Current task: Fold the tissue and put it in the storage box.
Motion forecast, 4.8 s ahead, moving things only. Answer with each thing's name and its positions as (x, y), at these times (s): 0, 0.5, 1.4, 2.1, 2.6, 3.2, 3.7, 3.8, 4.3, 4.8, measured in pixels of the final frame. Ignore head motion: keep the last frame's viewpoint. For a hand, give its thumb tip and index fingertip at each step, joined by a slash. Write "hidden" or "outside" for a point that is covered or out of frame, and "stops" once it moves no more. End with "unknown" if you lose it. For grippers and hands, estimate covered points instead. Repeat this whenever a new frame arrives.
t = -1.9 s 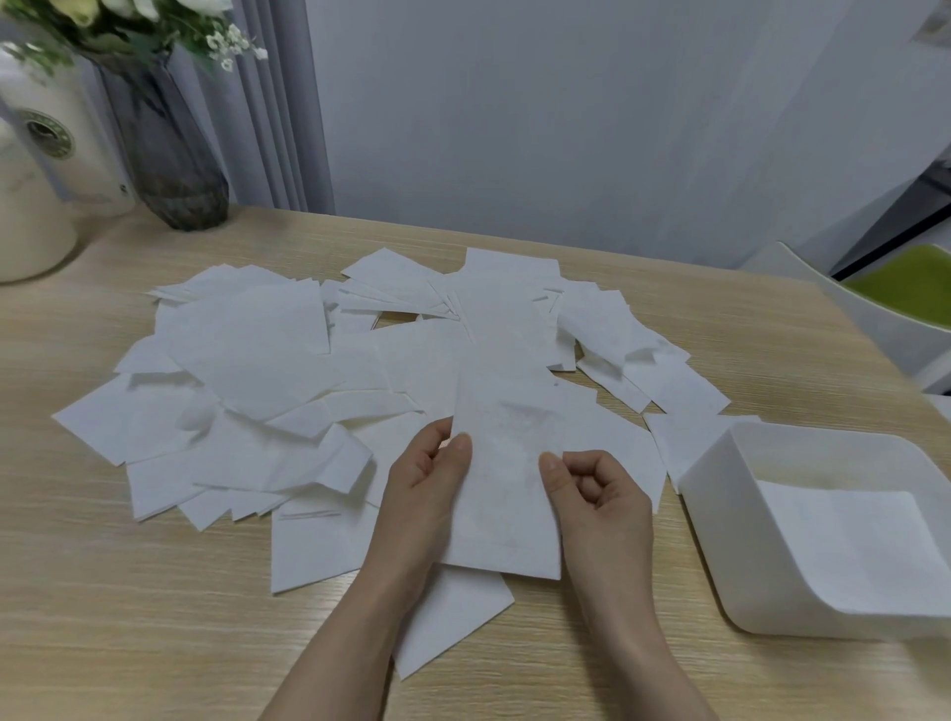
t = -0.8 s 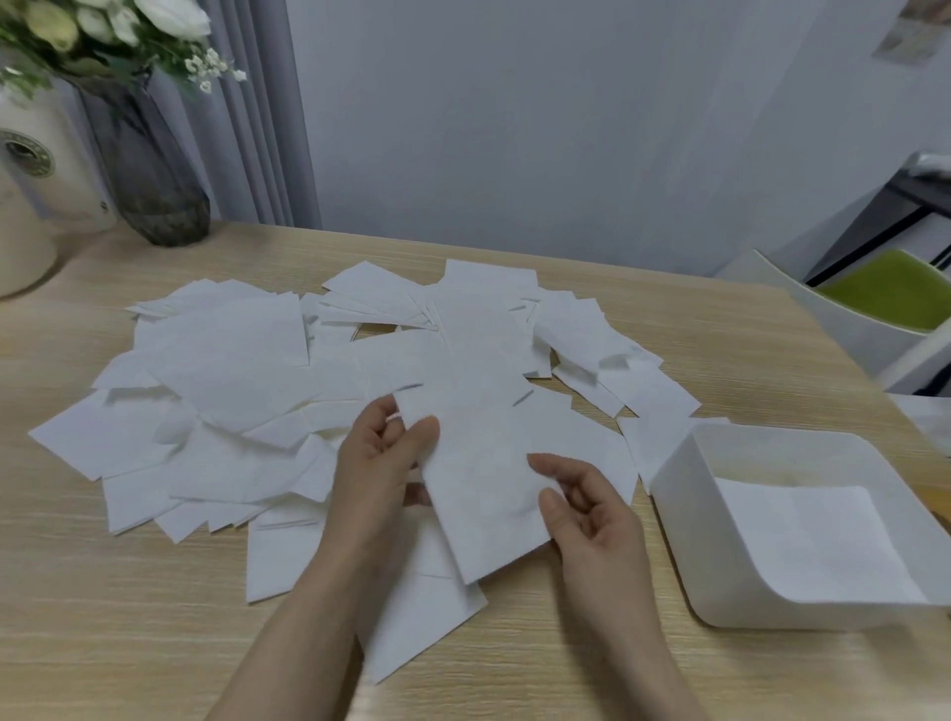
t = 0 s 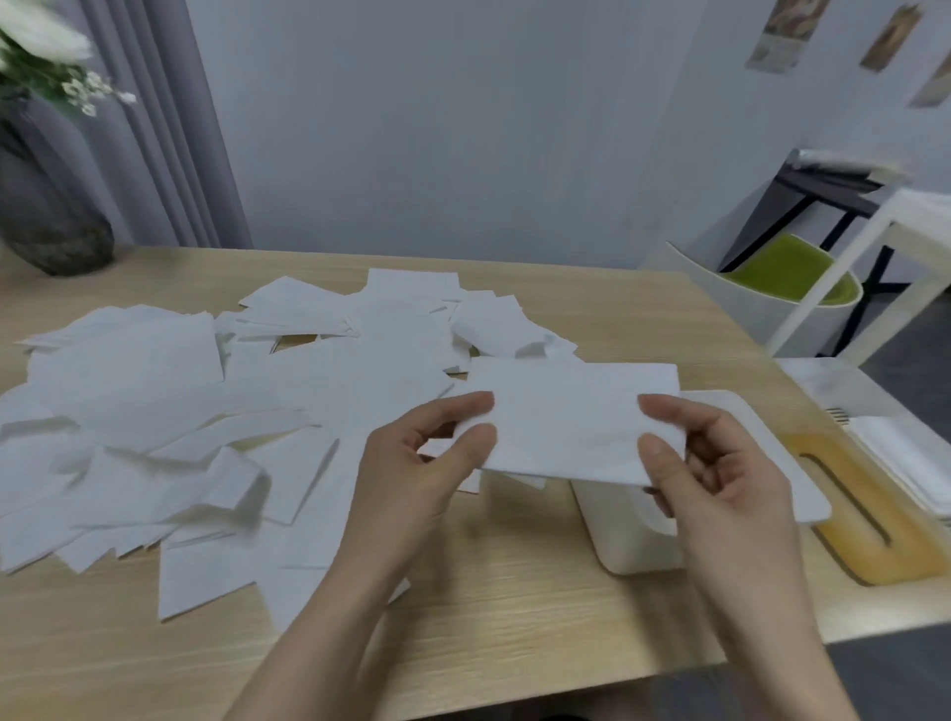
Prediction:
white folded tissue: (572, 421) (705, 435) (701, 481) (700, 483) (684, 485) stops
left hand: (489, 429)/(493, 396) (635, 448)/(649, 429) (655, 466)/(639, 481) (656, 463)/(654, 458) (616, 460)/(619, 433) (378, 449)/(397, 426) (340, 459)/(361, 443) (340, 459)/(362, 442) (354, 473)/(366, 447) (352, 465)/(369, 441)
right hand: (644, 439)/(639, 404) (772, 432)/(763, 424) (765, 458)/(732, 463) (761, 462)/(721, 460) (738, 458)/(710, 428) (483, 468)/(470, 423) (415, 425)/(417, 375) (415, 418)/(422, 370) (408, 397)/(417, 360) (416, 395)/(396, 361)

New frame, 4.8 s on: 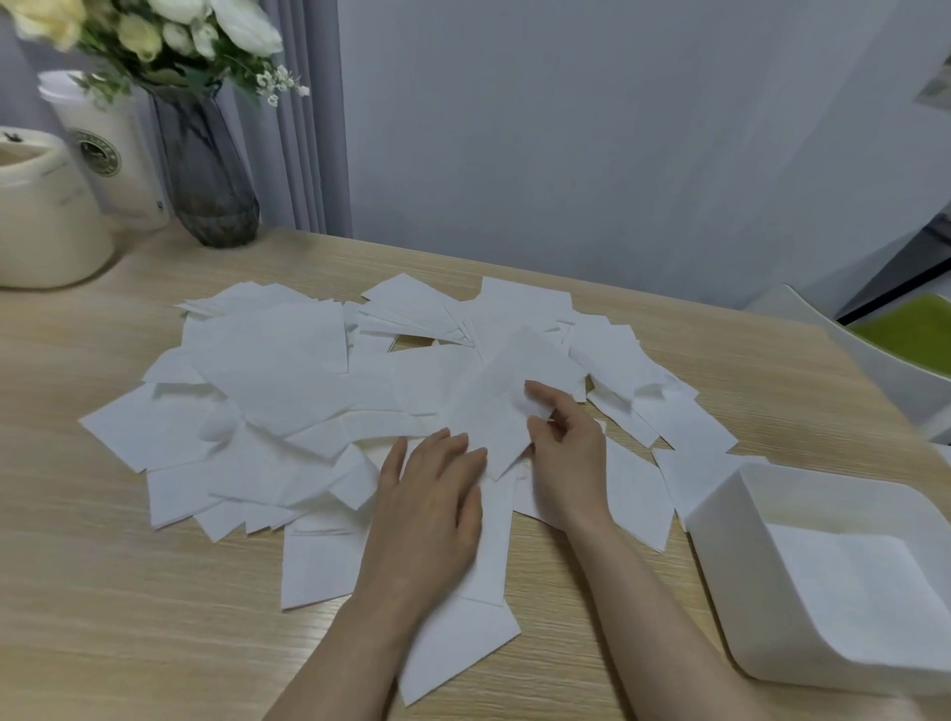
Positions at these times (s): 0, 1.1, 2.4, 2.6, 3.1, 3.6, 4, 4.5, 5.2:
white folded tissue: (510, 398) (477, 478) (462, 473) (473, 477) (459, 480) (487, 487) (485, 485) (484, 487) (467, 477)
white folded tissue: (555, 455) (555, 455) (541, 494) (572, 484) (539, 472) (498, 481) (488, 484) (486, 485) (467, 477)
left hand: (468, 485)/(483, 461) (444, 460)/(471, 448) (421, 453)/(448, 442) (432, 453)/(465, 441) (433, 459)/(462, 442) (438, 460)/(466, 444) (433, 459)/(461, 442) (439, 461)/(462, 442) (426, 459)/(444, 437)
right hand: (536, 422)/(521, 383) (549, 483)/(558, 431) (577, 474)/(562, 478) (624, 476)/(607, 466) (580, 456)/(566, 451) (546, 457)/(531, 456) (535, 459)/(521, 459) (530, 461)/(519, 457) (555, 458)/(546, 451)

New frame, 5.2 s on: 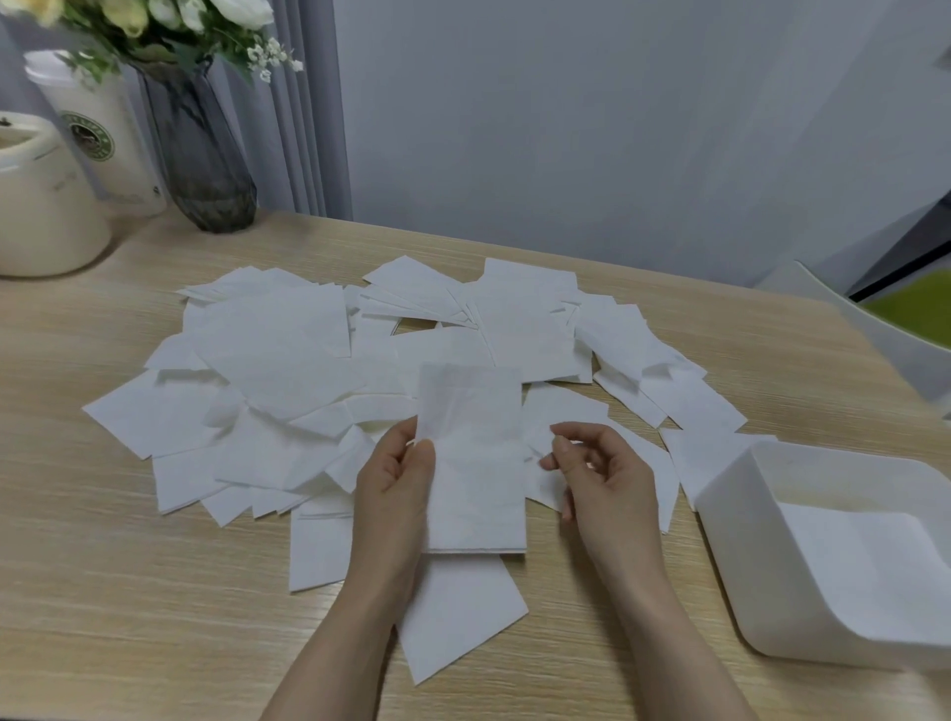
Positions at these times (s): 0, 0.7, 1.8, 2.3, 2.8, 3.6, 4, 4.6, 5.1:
white folded tissue: (473, 459) (480, 465) (481, 464) (483, 469) (479, 468) (481, 469) (490, 472) (467, 424) (518, 441)
white folded tissue: (643, 458) (590, 467) (606, 451) (488, 467) (482, 466) (481, 467) (490, 472) (467, 424) (518, 440)
left hand: (432, 442)/(449, 420) (435, 447)/(460, 426) (437, 447)/(458, 425) (431, 438)/(454, 423) (431, 438)/(452, 422) (442, 443)/(453, 420) (455, 443)/(464, 418) (439, 418)/(423, 381) (475, 419)/(435, 345)
right hand: (561, 439)/(553, 432) (590, 466)/(617, 439) (644, 428)/(645, 430) (528, 444)/(532, 451) (522, 441)/(526, 449) (520, 445)/(527, 446) (526, 471)/(539, 425) (528, 489)/(553, 438) (577, 474)/(566, 443)

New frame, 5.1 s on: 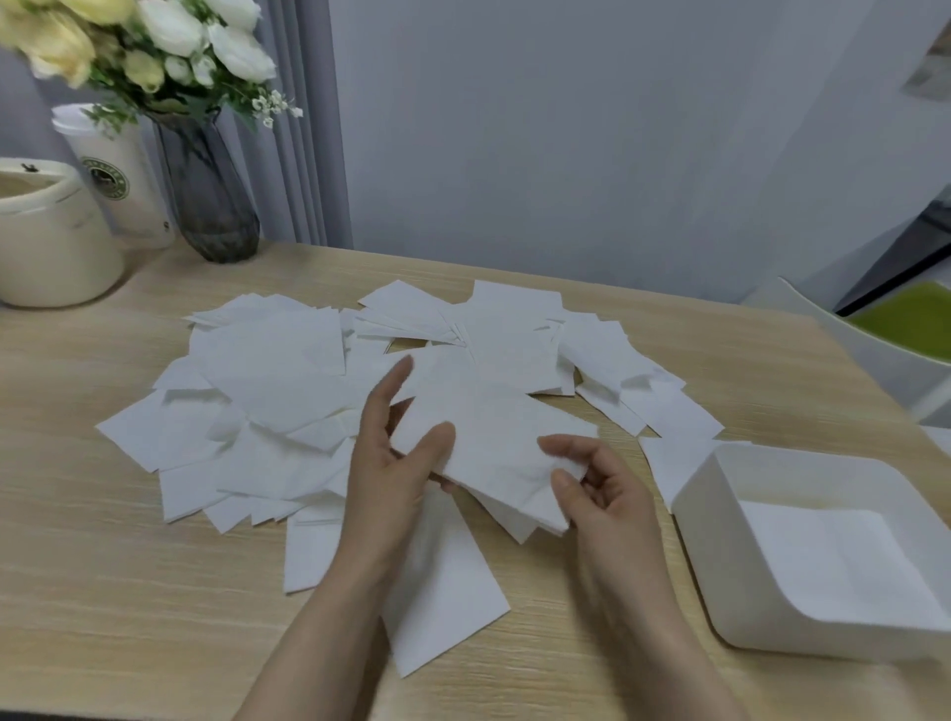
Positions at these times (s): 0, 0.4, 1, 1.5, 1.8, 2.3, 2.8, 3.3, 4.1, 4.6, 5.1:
white folded tissue: (490, 443) (598, 435) (850, 503) (849, 553) (834, 563) (844, 566) (845, 566) (831, 560) stops
white folded tissue: (490, 443) (598, 435) (850, 503) (849, 553) (834, 563) (844, 566) (845, 566) (831, 560) stops
white folded tissue: (516, 517) (516, 517) (516, 517) (516, 517) (516, 517) (516, 517) (516, 517) (516, 517) (516, 517) (532, 467) (540, 460)
left hand: (455, 427)/(417, 360) (523, 434)/(519, 388) (783, 476)/(800, 466) (779, 502)/(801, 509) (765, 508)/(762, 522) (817, 522)/(755, 541) (810, 519)/(773, 542) (691, 477)/(709, 451) (524, 507)/(519, 460) (522, 508)/(522, 463) (522, 500)/(521, 463)
right hand: (552, 477)/(539, 447) (657, 441)/(654, 422) (947, 510)/(943, 492) (926, 550)/(914, 550) (913, 557)/(897, 555) (908, 561)/(897, 574) (906, 573)/(912, 582) (818, 514)/(799, 486) (551, 469)/(587, 422) (548, 459)/(568, 429) (573, 469)/(594, 407)

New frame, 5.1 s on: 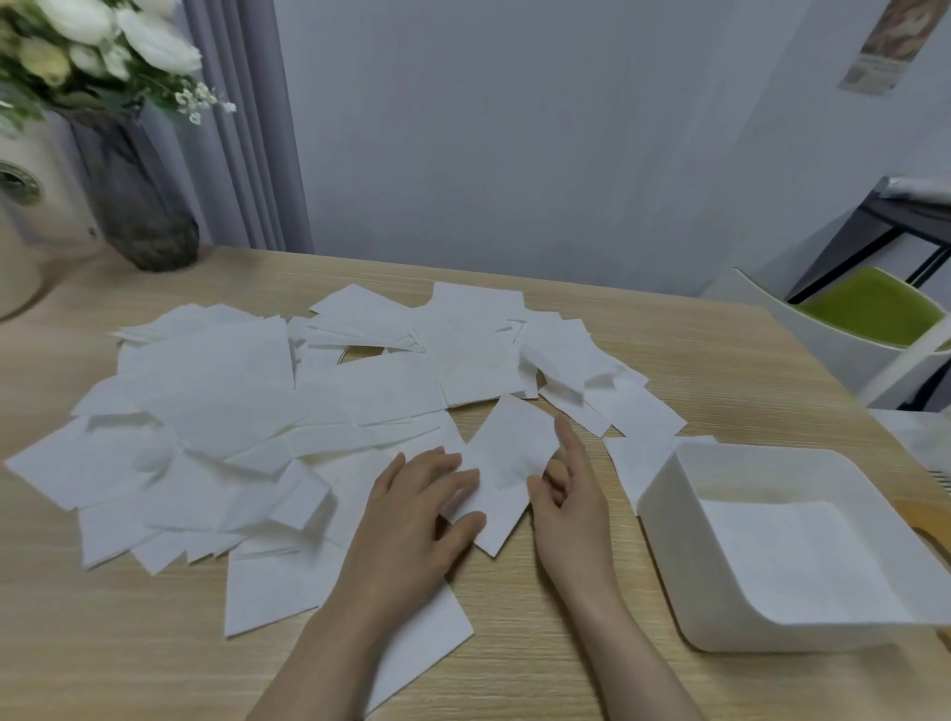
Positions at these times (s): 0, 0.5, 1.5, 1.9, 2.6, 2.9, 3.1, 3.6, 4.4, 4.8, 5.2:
white folded tissue: (502, 468) (524, 477) (458, 478) (449, 471) (435, 473) (438, 474) (441, 475) (419, 477) (455, 484) (453, 481) (437, 472)
white folded tissue: (565, 351) (565, 351) (562, 353) (553, 379) (530, 501) (536, 505) (534, 501) (494, 464) (461, 482) (455, 481) (439, 472)
left hand: (483, 514)/(483, 472) (468, 478)/(459, 428) (420, 470)/(436, 438) (410, 467)/(426, 434) (399, 472)/(416, 432) (403, 470)/(418, 433) (403, 471)/(419, 435) (402, 461)/(427, 440) (414, 448)/(431, 441) (409, 461)/(424, 442) (392, 459)/(407, 438)
right hand: (536, 476)/(556, 411) (563, 486)/(584, 412) (534, 405)/(543, 369) (520, 441)/(530, 397) (543, 512)/(544, 495) (546, 500)/(570, 480) (559, 492)/(573, 510) (523, 461)/(512, 464) (486, 475)/(482, 483) (484, 478)/(484, 481) (515, 444)/(512, 435)

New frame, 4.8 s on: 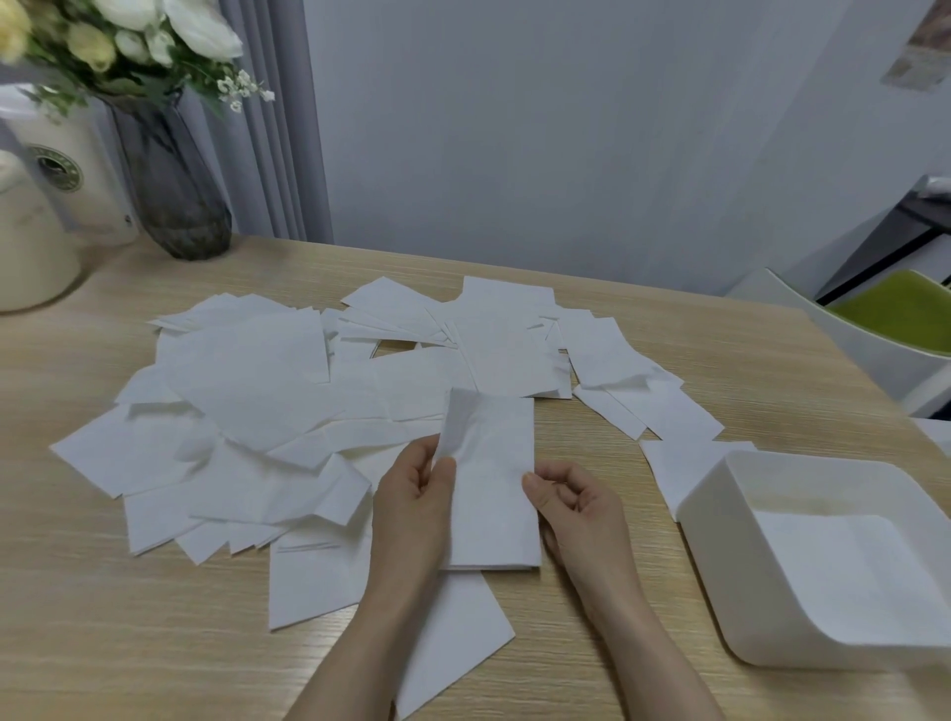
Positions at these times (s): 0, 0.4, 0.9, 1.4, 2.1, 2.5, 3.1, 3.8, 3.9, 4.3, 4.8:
white folded tissue: (490, 480) (473, 470) (475, 470) (475, 472) (475, 473) (477, 473) (463, 473) (477, 467) (476, 468) (470, 457) (495, 458)
white folded tissue: (490, 480) (473, 470) (475, 470) (475, 472) (475, 473) (477, 473) (463, 473) hidden hidden hidden hidden
white folded tissue: (603, 351) (603, 351) (603, 350) (601, 435) (576, 473) (577, 478) (552, 450) (479, 463) (479, 464) (470, 457) (496, 458)
left hand: (449, 459)/(465, 441) (431, 456)/(447, 436) (434, 451)/(448, 434) (434, 455)/(449, 438) (435, 455)/(450, 440) (436, 454)/(450, 436) (432, 452)/(454, 438) (429, 436)/(455, 433) (427, 430)/(458, 432) (433, 445)/(440, 420) (464, 449)/(444, 400)
right hand: (523, 479)/(523, 482) (554, 445)/(551, 435) (592, 366)/(606, 364) (577, 499)/(587, 453) (569, 478)/(619, 465) (593, 472)/(605, 475) (589, 435)/(579, 422) (516, 452)/(502, 435) (514, 453)/(502, 435) (527, 479)/(558, 431) (518, 504)/(546, 445)

